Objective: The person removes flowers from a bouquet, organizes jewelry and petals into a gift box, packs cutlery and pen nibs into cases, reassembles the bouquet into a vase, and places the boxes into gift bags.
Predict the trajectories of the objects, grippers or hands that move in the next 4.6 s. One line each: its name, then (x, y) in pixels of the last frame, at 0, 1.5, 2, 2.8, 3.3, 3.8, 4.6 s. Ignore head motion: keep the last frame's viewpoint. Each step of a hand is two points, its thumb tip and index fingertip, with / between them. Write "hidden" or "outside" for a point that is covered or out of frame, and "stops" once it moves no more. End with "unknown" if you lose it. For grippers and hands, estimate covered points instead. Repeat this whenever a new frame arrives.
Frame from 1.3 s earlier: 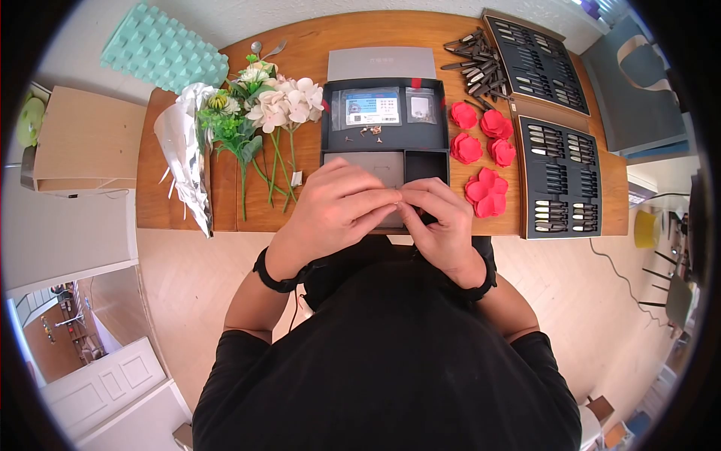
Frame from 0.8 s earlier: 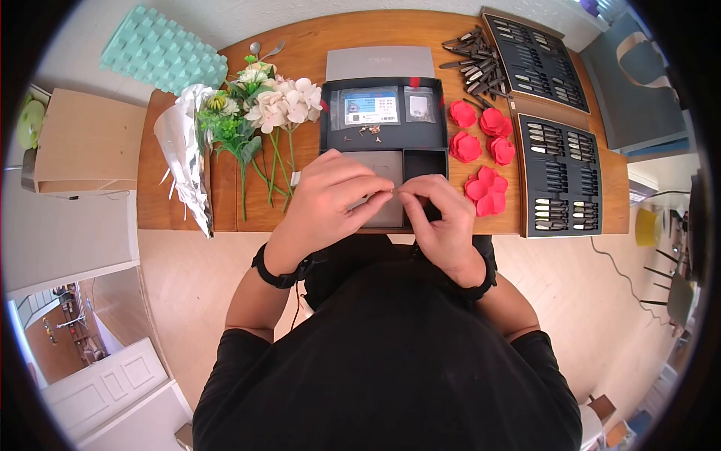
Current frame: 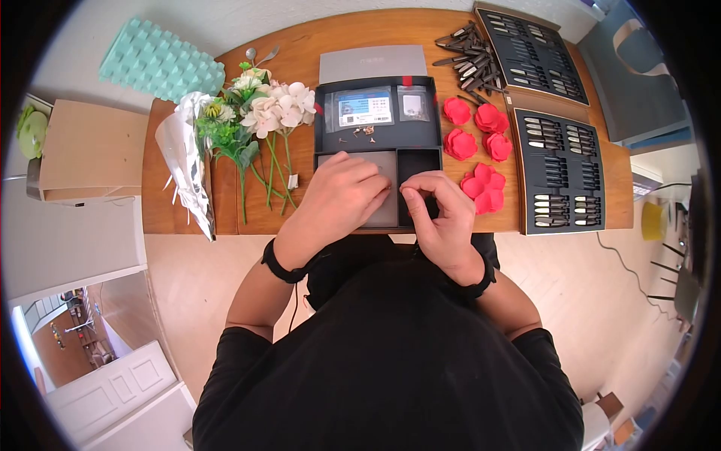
left hand: (382, 194)/(382, 185) (382, 197)/(376, 193) (376, 186)/(374, 179) (354, 129)/(358, 123) (340, 137)/(342, 132) (349, 130)/(348, 127) (359, 125)/(362, 121)

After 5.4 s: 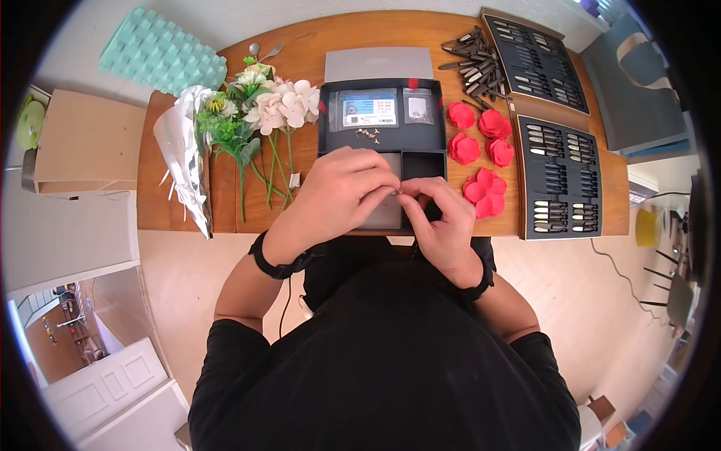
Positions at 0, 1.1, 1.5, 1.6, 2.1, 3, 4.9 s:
small stud earring: (398, 191) (394, 193) (396, 196) (397, 196) (394, 197) (372, 169) (372, 170)
left hand: (386, 190)/(388, 184) (386, 193)/(391, 184) (389, 197)/(392, 189) (389, 199)/(393, 189) (389, 202)/(388, 193) (365, 172)/(365, 164) (363, 173)/(365, 166)

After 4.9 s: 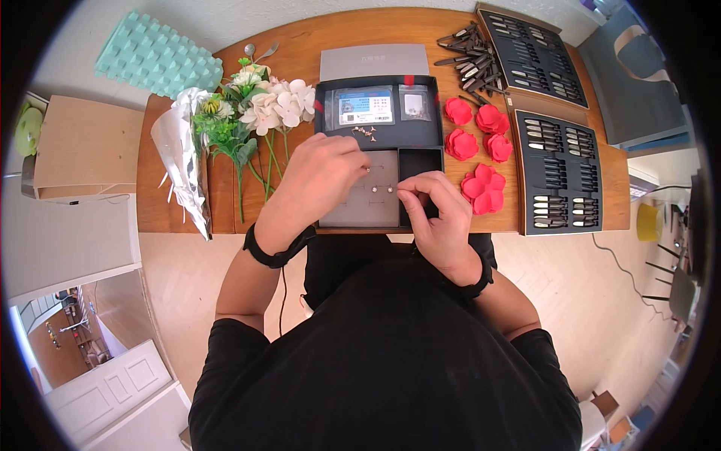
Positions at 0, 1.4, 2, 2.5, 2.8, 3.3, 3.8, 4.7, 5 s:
left hand: (360, 171)/(361, 164) (383, 197)/(382, 185) (387, 197)/(386, 186) (387, 197)/(385, 187) (387, 199)/(386, 189) (391, 198)/(390, 189) (389, 197)/(391, 187) stops

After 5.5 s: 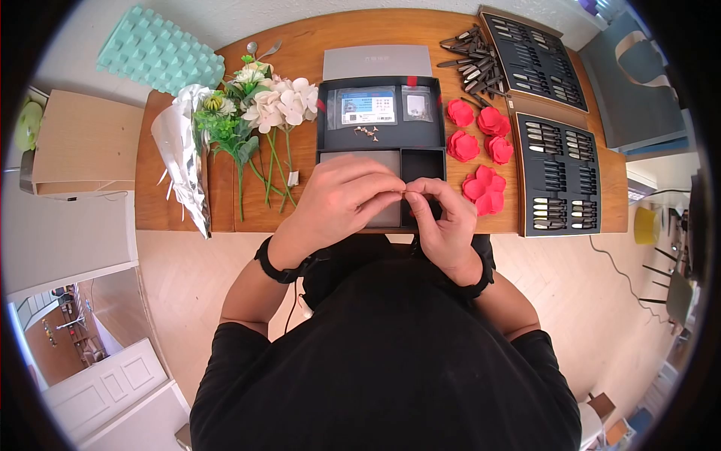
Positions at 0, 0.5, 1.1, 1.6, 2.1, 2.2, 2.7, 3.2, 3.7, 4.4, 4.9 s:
small stud earring: (404, 192) (406, 194) (408, 197) (394, 173) (389, 167) (389, 167) (389, 169) hidden hidden (387, 168) (388, 169)
left hand: (396, 198)/(396, 186) (400, 202)/(397, 190) (402, 204)/(402, 191) (384, 180)/(384, 169) (378, 172)/(378, 165) stops

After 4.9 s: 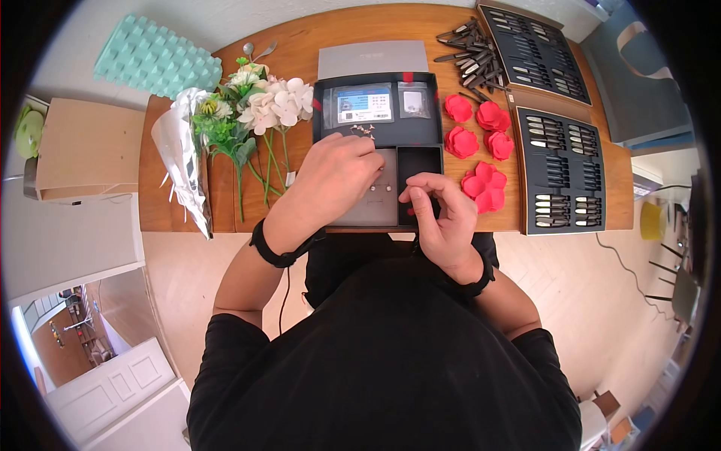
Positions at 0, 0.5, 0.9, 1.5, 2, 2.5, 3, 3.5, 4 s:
small stud earring: hidden hidden hidden hidden hidden hidden (359, 125) (396, 195) (393, 190)
left hand: (376, 173)/(374, 167) (377, 173)/(374, 165) (379, 172)/(376, 165) (377, 170)/(375, 161) (355, 125)/(359, 114) (352, 128)/(352, 121) (353, 123)/(351, 120) (387, 194)/(393, 190) (375, 170)/(378, 165)
right hand: (413, 188)/(411, 180) (413, 188)/(411, 181) (412, 188)/(410, 180) (413, 188)/(411, 180) (412, 187)/(411, 181) (411, 188)/(410, 182) (411, 188)/(410, 182) (396, 195)/(398, 182) (399, 194)/(402, 188)

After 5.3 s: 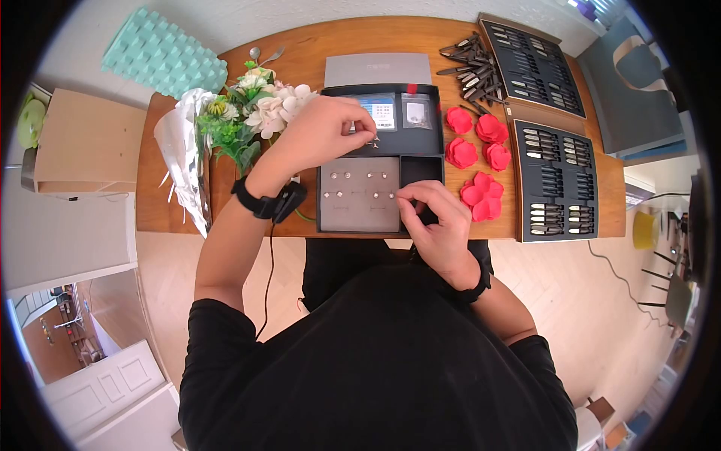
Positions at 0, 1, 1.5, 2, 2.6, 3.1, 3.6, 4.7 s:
small stud earring: (374, 136) (400, 194) (400, 199) (397, 198) (398, 201) (397, 201) (334, 194) (334, 209)
left hand: (366, 138)/(367, 133) (391, 198)/(396, 191) (392, 203)/(396, 195) (391, 201)/(390, 198) (391, 210)/(395, 199) (390, 208)/(394, 196) (328, 201)/(330, 191) (328, 213)/(330, 208)

